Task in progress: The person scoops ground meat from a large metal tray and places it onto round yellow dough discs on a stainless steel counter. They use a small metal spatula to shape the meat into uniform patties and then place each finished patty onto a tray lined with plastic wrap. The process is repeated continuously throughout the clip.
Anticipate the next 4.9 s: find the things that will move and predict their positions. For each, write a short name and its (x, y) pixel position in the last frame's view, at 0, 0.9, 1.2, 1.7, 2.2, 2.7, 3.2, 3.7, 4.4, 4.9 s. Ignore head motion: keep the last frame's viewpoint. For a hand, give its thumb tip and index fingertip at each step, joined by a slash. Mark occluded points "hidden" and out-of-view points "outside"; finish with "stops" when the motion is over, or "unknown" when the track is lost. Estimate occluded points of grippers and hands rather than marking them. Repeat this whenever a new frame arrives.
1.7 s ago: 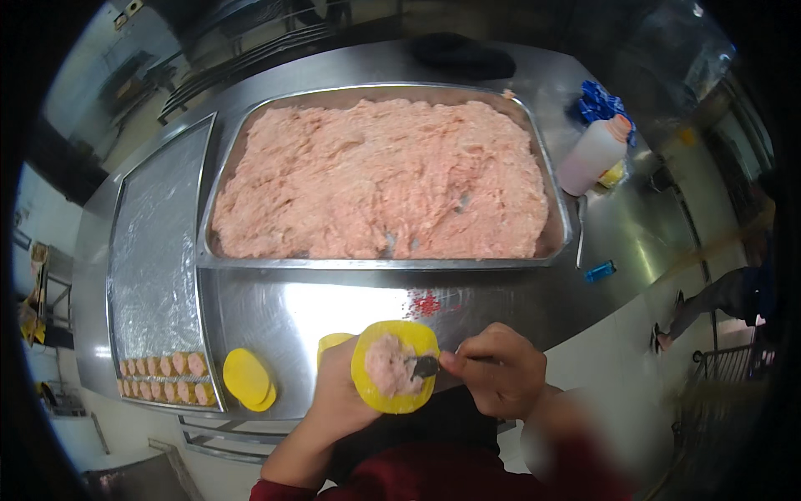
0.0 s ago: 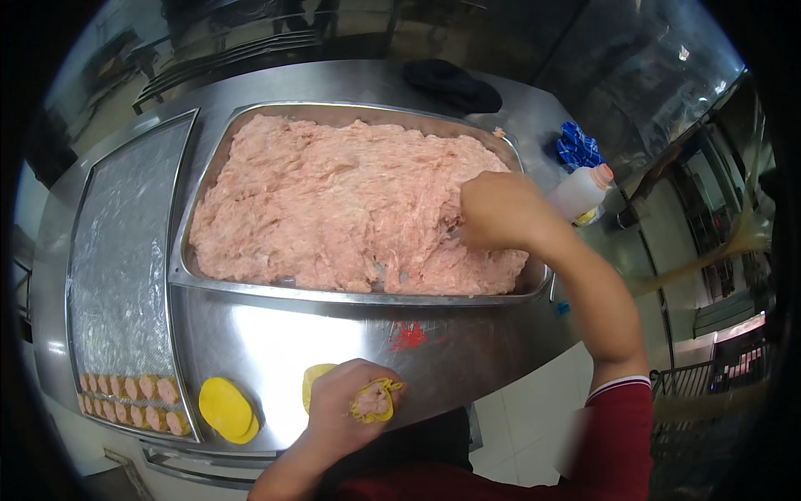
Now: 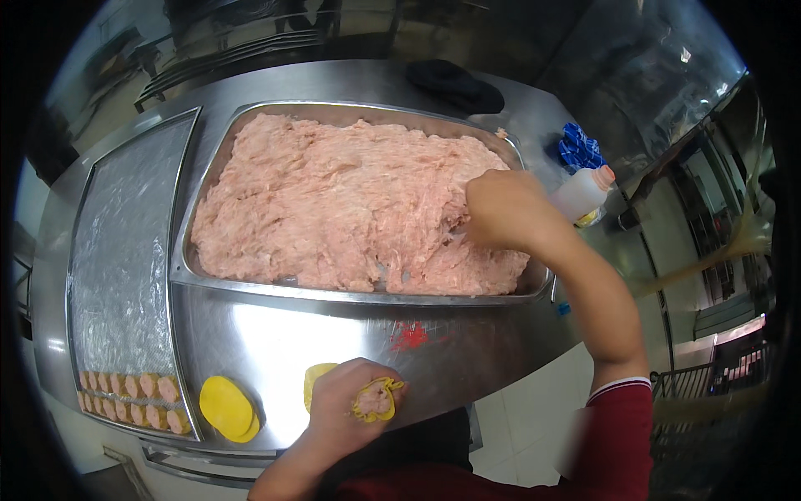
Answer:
small metal spatula: (461, 223) (405, 381) (405, 393) (437, 401) (419, 391) (412, 413) (413, 399) (431, 395) (405, 404) (435, 390)
yellow dough disc with meat filling: (376, 400) (372, 388) (383, 401) (388, 407) (388, 409) (386, 418) (380, 417) (393, 405) (384, 419) (393, 403)
left hand: (405, 389)/(392, 385) (410, 392)/(393, 365) (411, 404)/(402, 387) (410, 413)/(409, 389) (415, 414)/(404, 400) (418, 419)/(408, 409) (416, 414)/(404, 403) (409, 412)/(411, 374) (413, 415)/(401, 411) (412, 414)/(406, 391)
right hand: (484, 227)/(483, 220) (440, 386)/(415, 370) (437, 387)/(413, 384) (445, 395)/(456, 382) (425, 386)/(453, 379) (420, 405)/(449, 391) (418, 396)/(447, 388) (435, 392)/(462, 384) (417, 397)/(443, 390) (434, 388)/(459, 380)

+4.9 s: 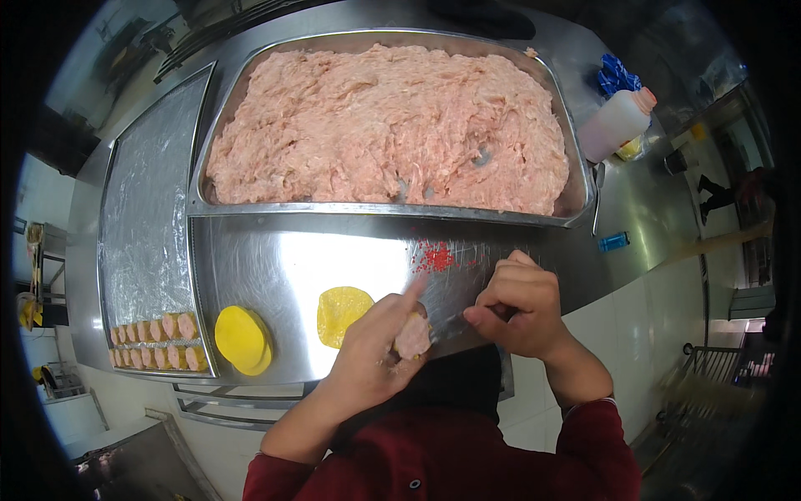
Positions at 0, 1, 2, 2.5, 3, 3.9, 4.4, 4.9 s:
small metal spatula: (458, 322) (423, 336) (444, 322) (453, 314) (427, 346) (476, 256) (479, 246) (440, 329)
yellow dough disc with meat filling: (412, 334) (409, 356) (413, 353) (407, 339) (404, 357) (381, 329) (372, 337) (395, 341)
left hand: (433, 349)/(427, 321) (435, 351)/(424, 335) (446, 346)/(435, 330) (432, 345)/(423, 333) (438, 356)/(424, 348) (410, 333)/(399, 287) (412, 334)/(393, 325) (428, 347)/(415, 328)
right hand: (457, 319)/(486, 312) (437, 325)/(461, 322) (449, 316)/(473, 315) (453, 310)/(478, 309) (438, 336)/(470, 324) (488, 265)/(491, 256) (493, 257)/(493, 243) (453, 333)/(445, 313)

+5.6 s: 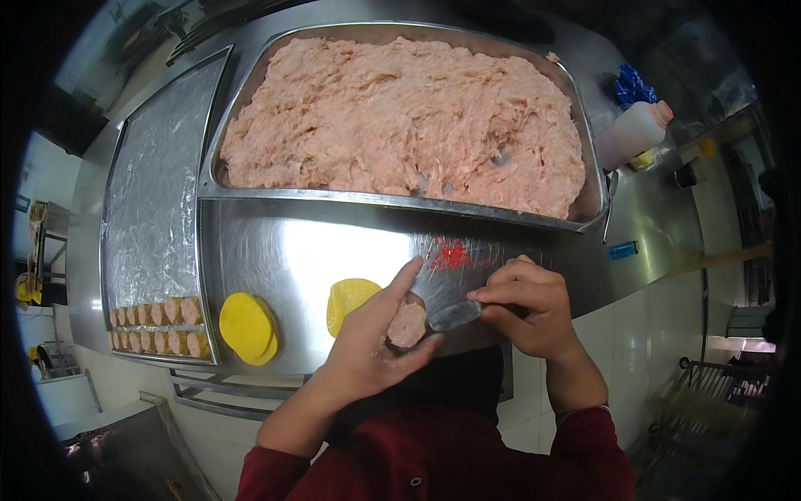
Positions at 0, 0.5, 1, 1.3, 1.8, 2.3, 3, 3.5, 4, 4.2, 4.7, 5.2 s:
small metal spatula: (463, 313) (437, 349) (465, 302) (504, 284) (507, 284) (508, 279) (513, 276) (531, 249) (536, 226) (539, 227) (545, 214) (537, 229)
yellow dough disc with meat filling: (405, 323) (409, 350) (383, 336) (308, 287) (286, 281) (293, 288) (287, 286) (292, 269) (101, 306) (112, 311) (123, 308) (121, 310)
left hand: (430, 336)/(427, 312) (439, 352)/(430, 338) (415, 340)/(409, 313) (322, 314)/(318, 264) (300, 300)/(296, 267) (298, 302)/(291, 274) (289, 306)/(288, 272) (283, 286)/(280, 270) (104, 316)/(98, 301) (113, 322)/(109, 308) (122, 323)/(120, 307) (116, 315)/(121, 307)
right hand: (473, 318)/(470, 298) (448, 338)/(471, 322) (472, 295)/(493, 292) (508, 278)/(520, 280) (510, 278)/(523, 280) (513, 273)/(524, 277) (522, 270)/(529, 276) (537, 244)/(541, 254) (545, 226)/(543, 231) stops

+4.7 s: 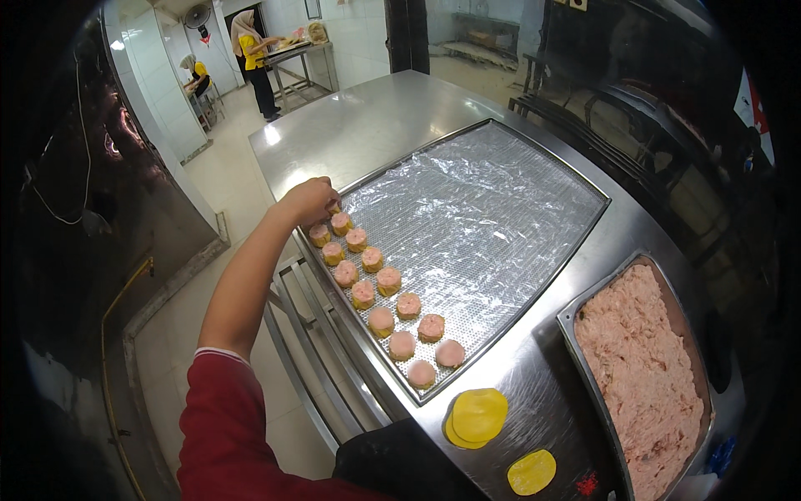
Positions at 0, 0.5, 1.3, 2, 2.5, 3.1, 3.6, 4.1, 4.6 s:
small metal spatula: (622, 497) outside (568, 486) (586, 497) outside (532, 493) (664, 398) (647, 401) (661, 402)
yellow dough disc dumpling wrapper: (532, 472) (532, 472) (532, 472) (534, 470) (530, 469) (537, 410) (575, 467) (579, 463) (576, 460)
left hand: (322, 215)/(334, 205) (327, 206)/(337, 208) (472, 495)/(529, 385) (502, 494)/(524, 478) (512, 481)/(518, 472) (532, 387)/(539, 387) (595, 442)/(582, 450) (604, 441)/(589, 438) (601, 437)/(578, 442)
right hand: outside outside outside/(574, 493) outside/(594, 499) outside outside/(544, 498) (669, 420)/(671, 404) (650, 416)/(648, 405) (657, 422)/(655, 414)

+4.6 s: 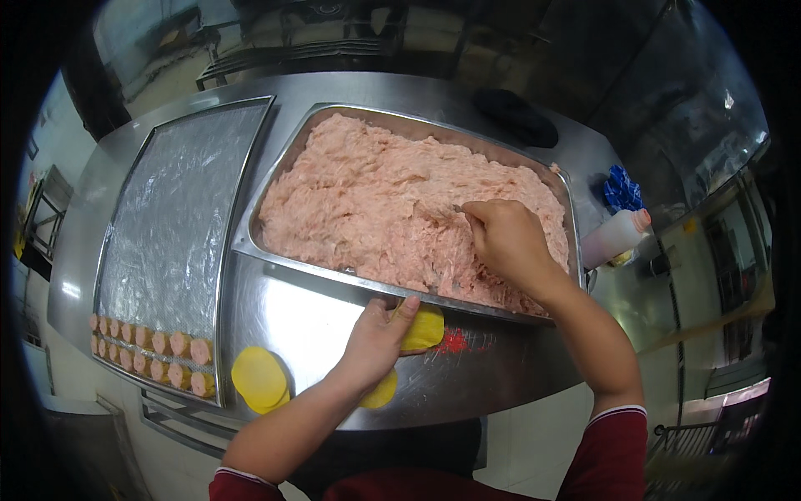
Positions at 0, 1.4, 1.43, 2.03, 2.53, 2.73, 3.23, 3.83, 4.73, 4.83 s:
small metal spatula: (458, 208) (460, 365) (460, 371) (419, 391) (457, 225) (439, 212) (437, 245) (426, 363) (435, 409) (419, 412)
yellow dough disc dumpling wrapper: (418, 329) (441, 359) (441, 366) (395, 394) (361, 378) (368, 378) (371, 374) (381, 380) (410, 407) (409, 414)
left hand: (414, 293)/(411, 309) (422, 393)/(412, 325) (424, 398)/(412, 328) (411, 399)/(411, 375) (391, 372)/(372, 353) (400, 372)/(377, 346) (404, 374)/(381, 347) (413, 389)/(398, 363) (433, 415)/(429, 401) (429, 417)/(425, 402)
right hand: (472, 229)/(464, 222) (469, 379)/(462, 359) (471, 384)/(464, 366) (457, 407)/(435, 386) (485, 243)/(476, 231) (463, 230)/(459, 222) (461, 254)/(455, 247) (461, 366)/(438, 348) (442, 407)/(469, 396) (431, 407)/(460, 396)

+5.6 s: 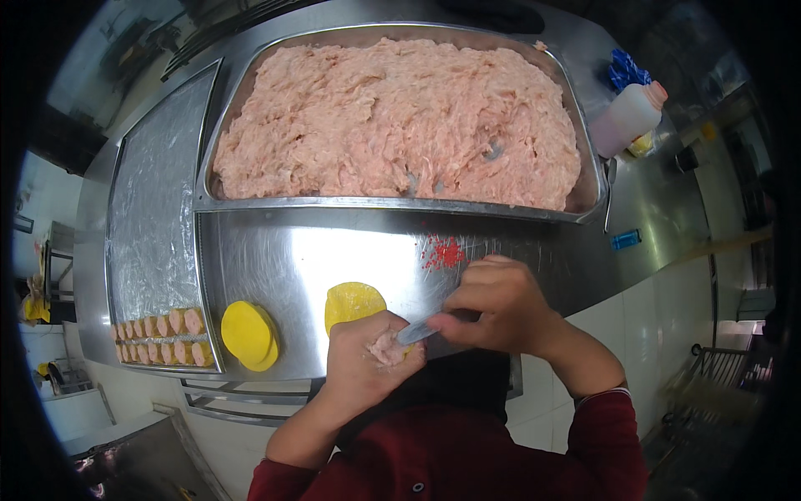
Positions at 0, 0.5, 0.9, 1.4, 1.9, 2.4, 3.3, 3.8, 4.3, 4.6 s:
small metal spatula: (422, 329) (414, 336) (439, 314) (422, 355) (442, 321) (430, 345) (433, 338) (425, 331) (471, 239) (470, 235)
yellow dough disc dumpling wrapper: (390, 348) (402, 348) (396, 337) (402, 354) (399, 346) (407, 357) (395, 359) (400, 351) (369, 341) (374, 339)
left hand: (421, 347)/(410, 340) (428, 341)/(416, 332) (428, 341)/(419, 316) (433, 358)/(418, 350) (431, 350)/(419, 338) (436, 361)/(421, 346) (436, 358)/(423, 350) (433, 347)/(421, 330) (410, 340)/(393, 328) (414, 336)/(394, 332)
right hand: (433, 326)/(456, 314) (433, 327)/(460, 320) (447, 312)/(473, 311) (432, 342)/(462, 330) (449, 314)/(473, 316) (431, 334)/(457, 331) (434, 335)/(465, 325) (441, 319)/(465, 315) (485, 251)/(487, 234) (486, 246)/(485, 230)

